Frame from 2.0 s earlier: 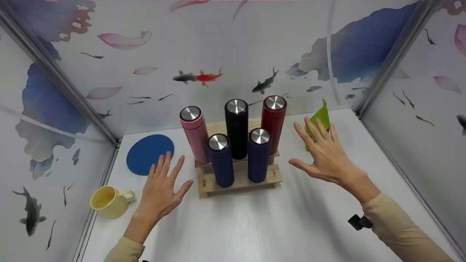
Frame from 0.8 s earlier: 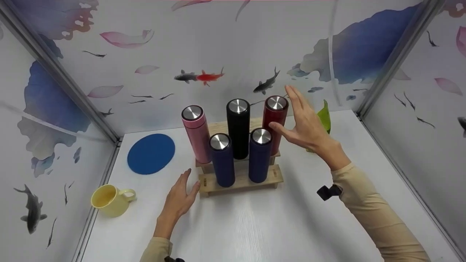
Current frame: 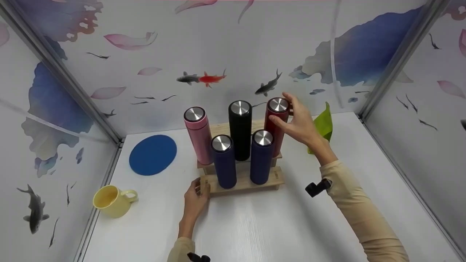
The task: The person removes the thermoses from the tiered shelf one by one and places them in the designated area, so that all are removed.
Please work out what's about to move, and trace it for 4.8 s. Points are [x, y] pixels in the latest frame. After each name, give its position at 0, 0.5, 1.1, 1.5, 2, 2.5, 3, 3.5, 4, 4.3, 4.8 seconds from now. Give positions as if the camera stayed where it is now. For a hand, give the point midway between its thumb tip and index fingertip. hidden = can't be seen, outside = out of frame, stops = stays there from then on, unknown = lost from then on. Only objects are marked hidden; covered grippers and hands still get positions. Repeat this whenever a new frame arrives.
red thermos: [275, 126] [275, 126] [285, 126] [300, 126] [323, 126] [337, 137] [344, 148] [356, 151] [357, 150] [359, 152] [365, 153]
right hand: [280, 107] [279, 109] [291, 105] [306, 106] [329, 104] [346, 115] [355, 126] [370, 132] [373, 132] [375, 134] [369, 113]

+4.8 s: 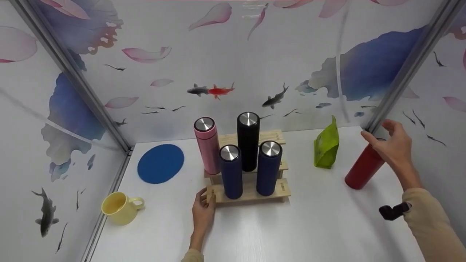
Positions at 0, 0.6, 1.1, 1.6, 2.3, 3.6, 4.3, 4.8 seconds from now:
black thermos: [248, 141] [248, 141] [248, 141] [248, 141] [248, 141] [254, 140] [271, 134] [286, 135]
right hand: [376, 128] [337, 110] [308, 103] [288, 103] [257, 113] [257, 120] [275, 116] [290, 113]

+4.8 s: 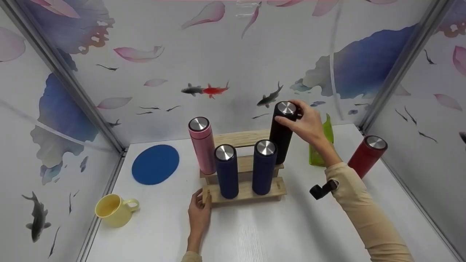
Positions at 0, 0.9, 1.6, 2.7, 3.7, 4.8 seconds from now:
black thermos: [281, 134] [312, 138] [326, 149] [335, 160] [335, 161] [339, 160]
right hand: [285, 111] [318, 116] [332, 128] [344, 142] [346, 138] [300, 115]

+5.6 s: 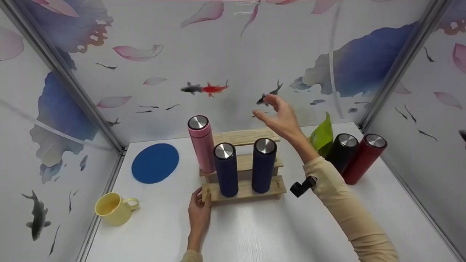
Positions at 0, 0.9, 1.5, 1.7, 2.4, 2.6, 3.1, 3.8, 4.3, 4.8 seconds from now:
pink thermos: [202, 144] [202, 144] [202, 148] [202, 148] [204, 147] [206, 145] [212, 135] [231, 119] [255, 112] [278, 113]
right hand: [263, 105] [220, 111] [199, 125] [199, 126] [204, 127] [208, 125] [215, 114] [238, 97] [263, 89] [287, 90]

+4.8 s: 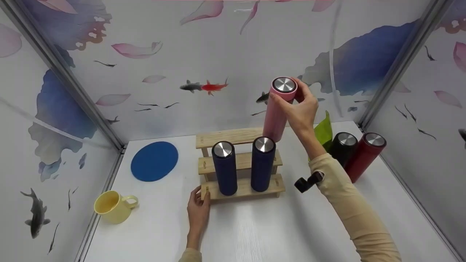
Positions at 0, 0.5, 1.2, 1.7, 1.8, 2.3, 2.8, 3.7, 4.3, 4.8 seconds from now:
pink thermos: [277, 111] [293, 114] [304, 130] [306, 144] [306, 146] [305, 158] [306, 161] [302, 160] stops
right hand: [286, 88] [303, 91] [317, 107] [319, 124] [319, 126] [319, 138] [320, 144] [319, 129] [297, 131] [277, 142]

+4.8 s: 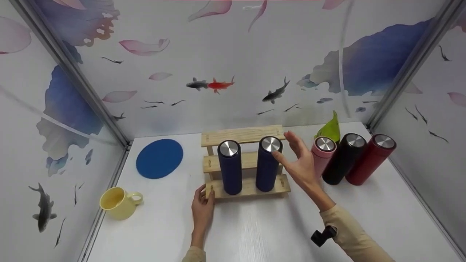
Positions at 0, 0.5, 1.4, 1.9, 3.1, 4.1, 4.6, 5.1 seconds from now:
navy blue thermos: [268, 164] [268, 164] [280, 167] [296, 174] [336, 185] [373, 187] [379, 187] [379, 187]
right hand: [284, 142] [273, 149] [288, 152] [305, 160] [349, 171] [389, 172] [396, 172] [398, 172]

